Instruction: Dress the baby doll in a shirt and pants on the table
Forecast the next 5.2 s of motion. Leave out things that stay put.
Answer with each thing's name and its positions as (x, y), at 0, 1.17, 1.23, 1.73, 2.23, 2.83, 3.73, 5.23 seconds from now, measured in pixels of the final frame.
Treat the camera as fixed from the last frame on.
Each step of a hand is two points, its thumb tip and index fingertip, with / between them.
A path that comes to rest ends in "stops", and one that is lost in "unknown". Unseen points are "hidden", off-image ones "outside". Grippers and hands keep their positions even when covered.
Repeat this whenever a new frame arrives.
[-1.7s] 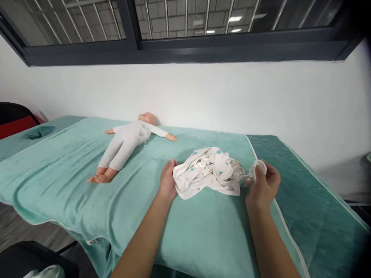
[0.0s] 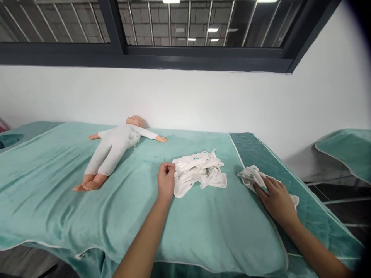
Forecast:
white patterned baby shirt: (198, 170) (198, 171) (198, 171) (197, 170) (181, 161) (178, 152) (199, 203) (191, 185)
white patterned baby pants: (257, 180) (257, 175) (257, 175) (270, 184) stops
left hand: (173, 164)/(172, 168) (178, 169)/(175, 163) (178, 170)/(174, 162) (189, 149)/(192, 149) (161, 133)/(159, 132) (105, 102)/(105, 104) (192, 170)/(193, 165) (157, 153)/(154, 155)

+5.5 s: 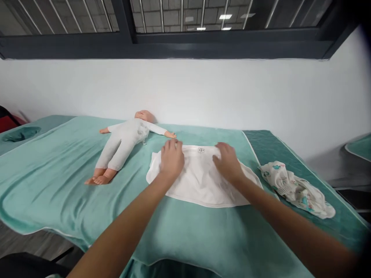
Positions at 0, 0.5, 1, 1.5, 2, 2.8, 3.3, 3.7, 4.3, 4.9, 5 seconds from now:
white patterned baby shirt: (201, 178) (200, 174) (202, 161) (202, 160) (202, 158) (200, 161) (200, 163) (194, 161) (198, 161) stops
left hand: (180, 152)/(182, 145) (193, 153)/(189, 143) (197, 144)/(189, 134) (194, 142)/(190, 132) (194, 139)/(189, 129) (193, 143)/(187, 138) (196, 157)/(191, 150) (170, 174)/(170, 168) (170, 167)/(167, 160) (165, 172)/(165, 164) (165, 172)/(164, 164)
right hand: (217, 154)/(215, 146) (207, 157)/(210, 148) (206, 146)/(211, 136) (207, 145)/(211, 136) (209, 143)/(211, 132) (207, 145)/(209, 140) (202, 151)/(199, 146) (199, 161)/(202, 150) (199, 191)/(191, 177) (195, 189)/(185, 183) (196, 189)/(186, 186)

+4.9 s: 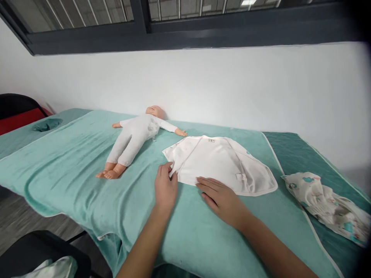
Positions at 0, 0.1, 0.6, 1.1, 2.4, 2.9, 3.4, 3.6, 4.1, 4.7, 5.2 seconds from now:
white patterned baby shirt: (212, 163) (211, 163) (215, 162) (216, 163) (203, 161) stops
left hand: (174, 172)/(174, 164) (174, 172)/(173, 164) (173, 162)/(169, 157) (166, 168)/(165, 159) (230, 152)/(221, 148) (227, 152)/(223, 150) (230, 156)/(232, 158) (230, 157)/(232, 160) (231, 158)/(232, 161) (231, 159)/(233, 162) (232, 159)/(234, 158)
right hand: (205, 195)/(195, 186) (207, 194)/(196, 190) (190, 156)/(192, 146) (186, 159)/(186, 149) (248, 160)/(250, 162) (270, 145)/(270, 146) (274, 149)/(275, 144) (271, 154)/(274, 156) (280, 147)/(283, 143) (273, 150)/(273, 143) (263, 147)/(264, 143)

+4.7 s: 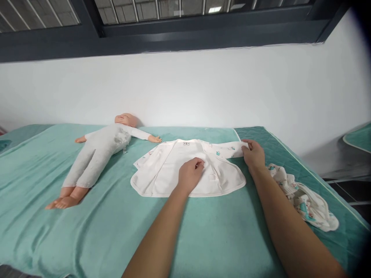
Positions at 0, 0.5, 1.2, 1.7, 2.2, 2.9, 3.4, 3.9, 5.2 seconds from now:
baby doll: (104, 142) (104, 142) (104, 142) (104, 142) (104, 142) (104, 142) (104, 142) (116, 144) (195, 156)
white patterned baby shirt: (180, 166) (180, 167) (183, 167) (184, 168) (183, 175) stops
left hand: (202, 164)/(205, 167) (203, 163)/(205, 162) (221, 180)/(224, 179) (229, 190)/(229, 197) (225, 184)/(227, 188) (183, 203)/(186, 205) (83, 164)/(79, 158) (99, 145)/(112, 152) (168, 154)/(171, 158)
right hand: (242, 147)/(242, 140) (231, 147)/(232, 142) (224, 149)/(223, 147) (207, 159)/(205, 149) (204, 158)/(204, 148) (217, 218)/(213, 196) (131, 140)/(135, 133) (126, 122)/(137, 123) unknown

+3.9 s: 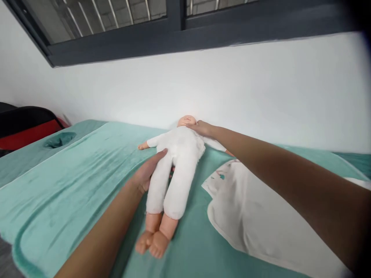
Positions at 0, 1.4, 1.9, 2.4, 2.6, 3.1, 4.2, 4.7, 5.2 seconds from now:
baby doll: (181, 150) (309, 189) (309, 189) (309, 189) (294, 200) (301, 198) (314, 205) (310, 204) (315, 195)
white patterned baby shirt: (267, 216) (267, 216) (267, 216) (267, 216) (254, 222) (253, 215) (261, 216) (269, 219) (269, 212)
left hand: (169, 150)/(178, 159) (257, 177)/(256, 182) (256, 177)/(254, 181) (257, 175)/(256, 175) (250, 173)/(249, 173) (244, 175)/(239, 169) (226, 163)/(223, 162) (246, 169)/(250, 168) (248, 179)/(245, 174)

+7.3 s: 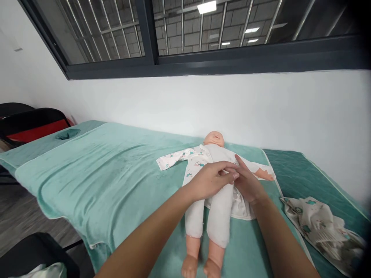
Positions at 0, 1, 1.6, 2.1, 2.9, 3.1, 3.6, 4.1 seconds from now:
baby doll: (214, 158) (212, 174) (212, 174) (215, 171) (207, 169) (207, 169) (206, 167) (207, 170)
white patterned baby shirt: (195, 162) (196, 173) (199, 172) (199, 167) (194, 164) (197, 176) (194, 174) (193, 179)
left hand: (232, 172)/(237, 168) (160, 162)/(165, 152) (167, 164)/(173, 154) (185, 181)/(192, 174) (200, 187)/(204, 187) (198, 161)/(198, 158) (203, 146)/(207, 142) (230, 156)/(235, 154)
right hand: (234, 164)/(235, 154) (199, 150)/(203, 149) (208, 144)/(209, 147) (229, 158)/(228, 156) (224, 161)/(225, 165) (224, 162)/(225, 167) (223, 162)/(225, 166) (223, 162)/(223, 163)

